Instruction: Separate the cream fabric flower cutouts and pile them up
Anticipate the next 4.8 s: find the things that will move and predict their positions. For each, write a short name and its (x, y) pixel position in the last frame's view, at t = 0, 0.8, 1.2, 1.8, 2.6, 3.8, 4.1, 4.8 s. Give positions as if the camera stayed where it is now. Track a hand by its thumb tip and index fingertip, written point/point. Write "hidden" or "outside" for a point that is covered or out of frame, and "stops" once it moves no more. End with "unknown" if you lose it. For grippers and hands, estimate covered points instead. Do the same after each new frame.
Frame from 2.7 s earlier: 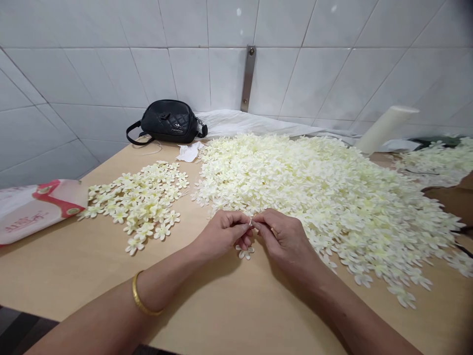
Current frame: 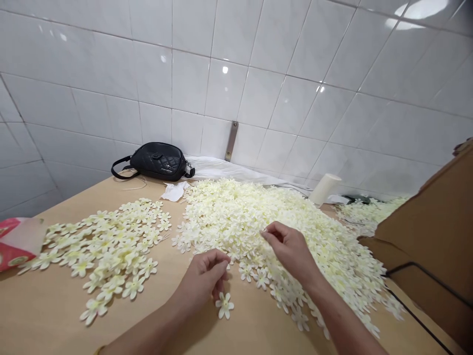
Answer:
cream fabric flower cutout stack: (225, 305) (225, 305) (225, 305) (225, 305) (225, 305) (225, 305) (225, 305) (239, 271)
left hand: (233, 263)/(231, 267) (230, 260)/(226, 271) (229, 255)/(227, 268) (226, 258)/(224, 268) (229, 262)/(227, 270) (230, 262)/(225, 269) (233, 228)/(228, 229) (237, 260)/(235, 279)
right hand: (262, 232)/(265, 241) (262, 208)/(259, 214) (254, 219)/(253, 225) (231, 262)/(226, 262) (235, 263)/(230, 276) (269, 260)/(264, 261) (247, 283)/(241, 284) (247, 273)/(242, 282)

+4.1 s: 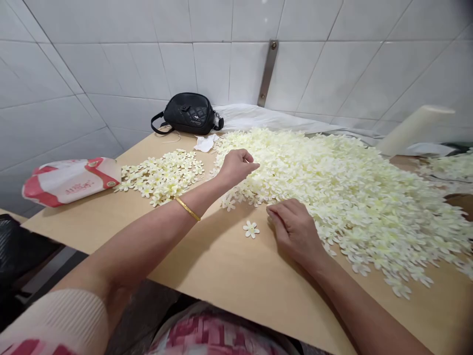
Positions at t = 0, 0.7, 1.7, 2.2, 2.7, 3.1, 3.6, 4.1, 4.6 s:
cream fabric flower cutout stack: (251, 229) (264, 205) (260, 201) (258, 203) (259, 203) (260, 199) (256, 195) (255, 189) (252, 193)
left hand: (260, 167)/(255, 168) (262, 193)/(260, 208) (263, 198)/(258, 206) (261, 203)/(261, 209) (260, 202)/(261, 207) (261, 201)/(258, 205) (254, 197)/(251, 200) (255, 193)/(249, 193) (255, 190)/(249, 195)
right hand: (272, 213)/(266, 214) (272, 204)/(267, 212) (268, 198)/(261, 202) (264, 202)/(255, 208) (267, 201)/(259, 209) (267, 196)/(264, 203) (280, 187)/(278, 192) (292, 184)/(288, 187) (329, 169)/(321, 167)

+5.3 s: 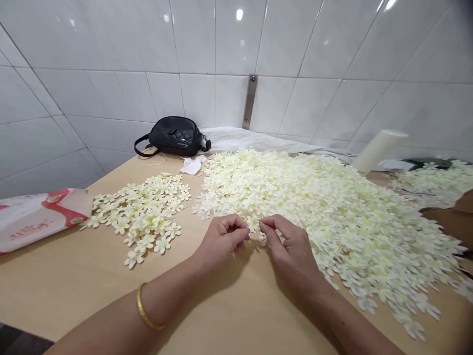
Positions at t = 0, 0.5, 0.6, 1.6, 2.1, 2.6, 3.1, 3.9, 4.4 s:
cream fabric flower cutout stack: (253, 229) (259, 185) (258, 190) (253, 229) (255, 234) (254, 231) (252, 227) (257, 234) (254, 225)
left hand: (252, 231)/(249, 239) (257, 187)/(251, 194) (265, 182)/(254, 189) (258, 231)/(255, 236) (256, 238)/(256, 241) (257, 234)/(256, 239) (254, 233)/(250, 237) (256, 239)/(256, 243) (253, 231)/(250, 239)
right hand: (265, 226)/(260, 231) (282, 217)/(278, 224) (286, 216)/(280, 222) (265, 233)/(254, 232) (264, 235)/(254, 238) (262, 234)/(255, 238) (324, 204)/(319, 198) (265, 238)/(253, 241) (318, 205)/(313, 206)

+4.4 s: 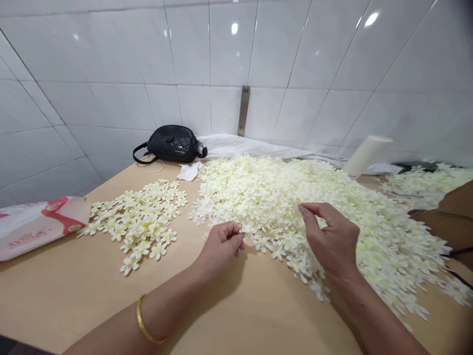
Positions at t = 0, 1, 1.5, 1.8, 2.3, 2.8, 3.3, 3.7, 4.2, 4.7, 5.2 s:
cream fabric flower with yellow center: hidden hidden hidden hidden hidden (219, 275) (218, 274) (218, 274) (235, 298) (232, 303) (230, 296)
left hand: (246, 236)/(242, 244) (250, 183)/(247, 184) (159, 225)/(159, 225) (151, 239)/(147, 226) (154, 228)/(159, 232) (227, 295)/(218, 283) (166, 246)/(170, 246) (178, 257)/(184, 256) (227, 328)/(240, 306) (222, 354)/(244, 325) (237, 353)/(240, 334)
right hand: (305, 209)/(301, 211) (290, 229)/(285, 231) unknown

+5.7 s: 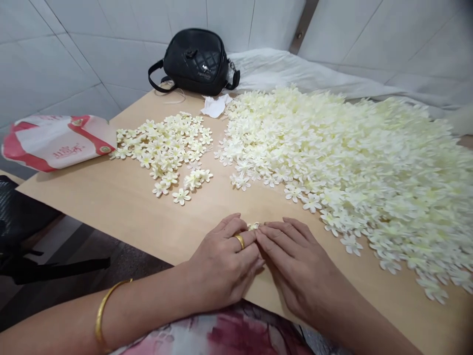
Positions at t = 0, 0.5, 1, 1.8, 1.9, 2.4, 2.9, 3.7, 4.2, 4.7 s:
cream fabric flower with yellow center: (255, 227) (252, 231) (254, 231) (259, 240) (260, 241) (258, 237) (262, 238) (258, 224) (256, 214) (254, 212)
left hand: (263, 262)/(260, 260) (260, 261)/(259, 260) (247, 269)/(259, 254) (254, 275)/(259, 264) (256, 272)/(258, 266) (252, 274)/(261, 264) (258, 275)/(261, 267) (246, 271)/(256, 275) (248, 214)/(255, 226) (264, 218)/(261, 226)
right hand: (277, 255)/(254, 240) (260, 224)/(259, 233) (266, 231)/(254, 228) (269, 231)/(264, 241) (270, 233)/(265, 244) (268, 243)/(258, 237) (269, 245)/(259, 235) (257, 250)/(248, 252) (267, 208)/(269, 207) (269, 211)/(260, 196)

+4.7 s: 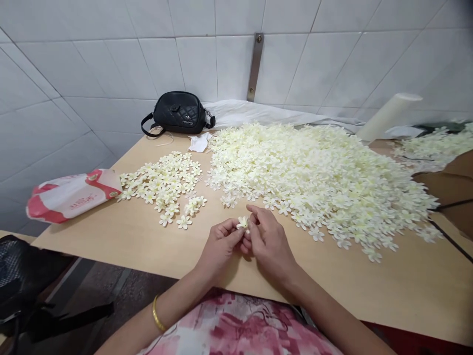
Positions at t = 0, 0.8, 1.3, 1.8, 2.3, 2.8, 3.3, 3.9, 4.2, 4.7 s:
cream fabric flower with yellow center: (243, 224) (249, 219) (258, 182) (253, 179) (258, 187) (260, 191) (260, 186) (268, 191) (270, 190) hidden
left hand: (249, 226)/(249, 233) (253, 224)/(252, 228) (259, 188)/(261, 189) (254, 180)/(258, 178) (261, 183)/(259, 177) (262, 186)/(261, 183) (267, 186)/(263, 187) (266, 185)/(266, 196) (252, 174)/(264, 188) (254, 179)/(266, 188)
right hand: (253, 221)/(245, 211) (261, 235)/(248, 222) (271, 198)/(257, 182) (266, 197)/(252, 182) (264, 193)/(255, 181) (265, 191)/(263, 200) (266, 186)/(261, 193) (266, 193)/(256, 185) (269, 190)/(268, 203) (269, 189)/(260, 193)

